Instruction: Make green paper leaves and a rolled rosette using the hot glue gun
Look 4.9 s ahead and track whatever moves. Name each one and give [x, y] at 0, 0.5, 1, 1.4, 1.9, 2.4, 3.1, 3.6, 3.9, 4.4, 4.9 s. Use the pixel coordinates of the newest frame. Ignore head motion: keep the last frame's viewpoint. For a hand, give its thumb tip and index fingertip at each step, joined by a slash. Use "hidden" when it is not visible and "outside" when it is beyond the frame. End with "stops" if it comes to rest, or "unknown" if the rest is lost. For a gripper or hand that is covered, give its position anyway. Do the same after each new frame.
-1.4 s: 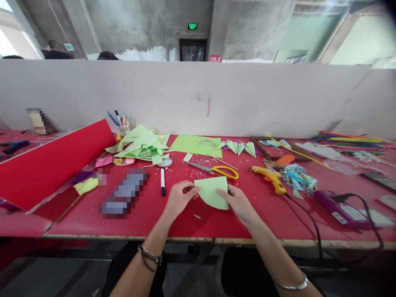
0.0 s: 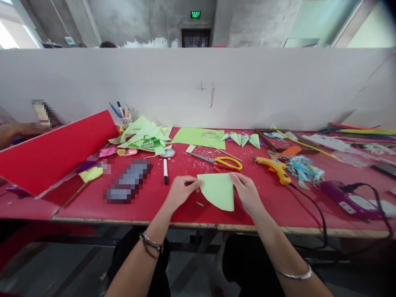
pale green curved paper cutout: [218, 190] [215, 191] [213, 188] [214, 185] [208, 177] [207, 176] [208, 197] [214, 222] [215, 219] [214, 202] [214, 210]
left hand: [203, 181]/[199, 192] [201, 181]/[199, 190] [198, 177]/[198, 184] [205, 183]/[202, 193] [198, 177]/[196, 186] [195, 176]/[195, 183] [185, 171]/[180, 159] [205, 196]/[205, 196] [204, 194]/[203, 196] [190, 182]/[194, 183] [205, 193]/[204, 199]
right hand: [229, 173]/[223, 180] [226, 177]/[218, 189] [221, 182]/[220, 198] [223, 179]/[216, 192] [219, 184]/[225, 202] [214, 188]/[223, 204] [227, 185]/[230, 192] [210, 194]/[216, 201] [213, 189]/[218, 197] [224, 179]/[226, 186] [216, 190]/[211, 190]

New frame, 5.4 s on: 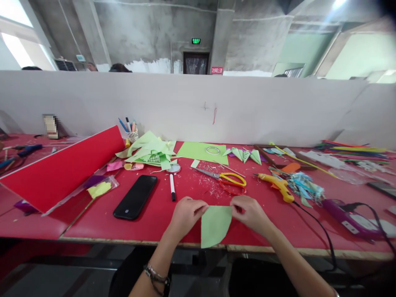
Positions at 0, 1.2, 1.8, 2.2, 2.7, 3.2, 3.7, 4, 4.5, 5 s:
pale green curved paper cutout: [215, 224] [208, 221] [210, 225] [210, 216] [212, 218] [213, 219] [215, 215] [215, 218] stops
left hand: [206, 206]/[206, 211] [192, 210]/[191, 198] [203, 200]/[201, 193] [186, 211]/[189, 197] [198, 215]/[205, 205] [200, 217]/[206, 204] [207, 219]/[206, 204] stops
right hand: [234, 208]/[235, 213] [212, 223]/[212, 230] [200, 211]/[216, 218] [224, 199]/[228, 208] [229, 210]/[229, 199] [233, 212]/[229, 203] unknown

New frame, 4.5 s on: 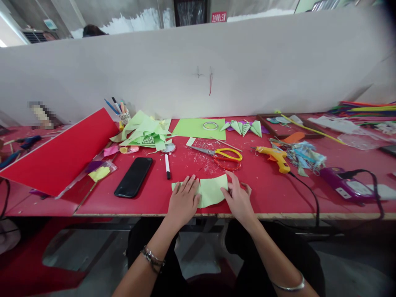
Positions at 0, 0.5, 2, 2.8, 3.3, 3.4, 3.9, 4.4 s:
pale green curved paper cutout: [206, 191] [208, 192] [197, 200] stops
right hand: [225, 187]/[225, 173] [228, 189]/[228, 174] [202, 141]/[202, 132] [203, 138]/[204, 133] [212, 128]/[213, 129] [212, 127]/[214, 130] [209, 129]/[211, 131] [206, 131]/[208, 134]

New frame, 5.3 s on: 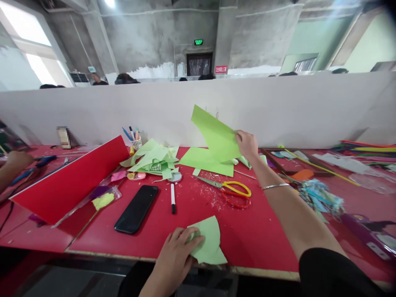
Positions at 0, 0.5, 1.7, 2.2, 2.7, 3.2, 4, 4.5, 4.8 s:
pale green curved paper cutout: [207, 240] [205, 254] [145, 200] stops
large bright green paper sheet: [218, 137] [230, 132] [219, 233] [216, 265] [202, 248] [199, 279] [241, 245] [231, 237] [217, 233]
left hand: [186, 255]/[205, 238] [179, 260]/[199, 249] [159, 227]/[167, 220] [168, 264]/[176, 264] [167, 218]/[176, 214] [163, 206]/[179, 200] outside/[190, 234] [187, 244]/[187, 231] [186, 228]/[187, 223]
right hand: [238, 135]/[234, 135] [267, 143]/[259, 142] [268, 250]/[260, 229] [276, 240]/[282, 223] [249, 259]/[232, 233] [237, 265]/[218, 242] [289, 227]/[288, 221] [285, 228]/[276, 218] [256, 242]/[250, 218]

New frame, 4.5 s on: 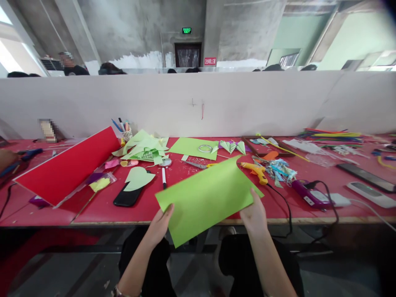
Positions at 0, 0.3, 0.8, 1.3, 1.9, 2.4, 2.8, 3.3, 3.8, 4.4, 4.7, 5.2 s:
large bright green paper sheet: [207, 199] [198, 197] [188, 198] [187, 203] [188, 197] [192, 195] [195, 197] [197, 208] [195, 202] [192, 190] stops
left hand: [174, 206]/[175, 199] [173, 197]/[174, 194] [179, 185]/[184, 188] [180, 187]/[165, 197] [191, 170]/[187, 177] [192, 171]/[187, 173] [185, 179]/[181, 182] [194, 185]/[192, 187] [189, 185]/[190, 184] [191, 176]/[190, 175] [191, 177]/[191, 175] [195, 183]/[197, 174]
right hand: [246, 190]/[242, 185] [226, 201]/[223, 186] [201, 230]/[184, 214] [210, 169]/[209, 165] [207, 166]/[218, 179] [213, 163]/[222, 178] [226, 167]/[231, 182] [217, 189]/[219, 196] [217, 179]/[217, 179] [198, 191]/[195, 185] [199, 214]/[198, 196] [198, 231]/[195, 203]

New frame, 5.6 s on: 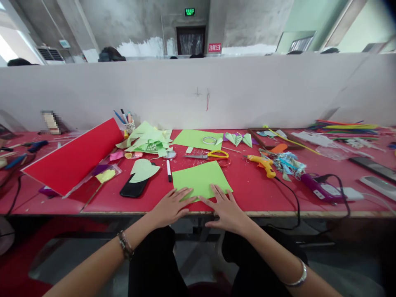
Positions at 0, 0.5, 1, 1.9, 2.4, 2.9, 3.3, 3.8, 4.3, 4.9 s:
large bright green paper sheet: [200, 181] [199, 183] [199, 183] [207, 200] [203, 187] [212, 209] [237, 204] [215, 202] [205, 205] [220, 208]
left hand: [189, 210]/[197, 197] [179, 225]/[188, 204] [177, 219]/[182, 208] [184, 172]/[184, 175] [186, 171]/[187, 172] [206, 179]/[200, 182] [172, 164]/[171, 169] [210, 183]/[204, 186] [183, 181]/[181, 184] [204, 177]/[198, 180]
right hand: [207, 226]/[200, 196] [201, 220]/[196, 201] [234, 196]/[231, 193] [229, 177]/[228, 181] [237, 174]/[232, 168] [208, 180]/[212, 184] [234, 174]/[237, 181] [220, 182]/[220, 188] [254, 175]/[256, 182] [208, 180]/[213, 184]

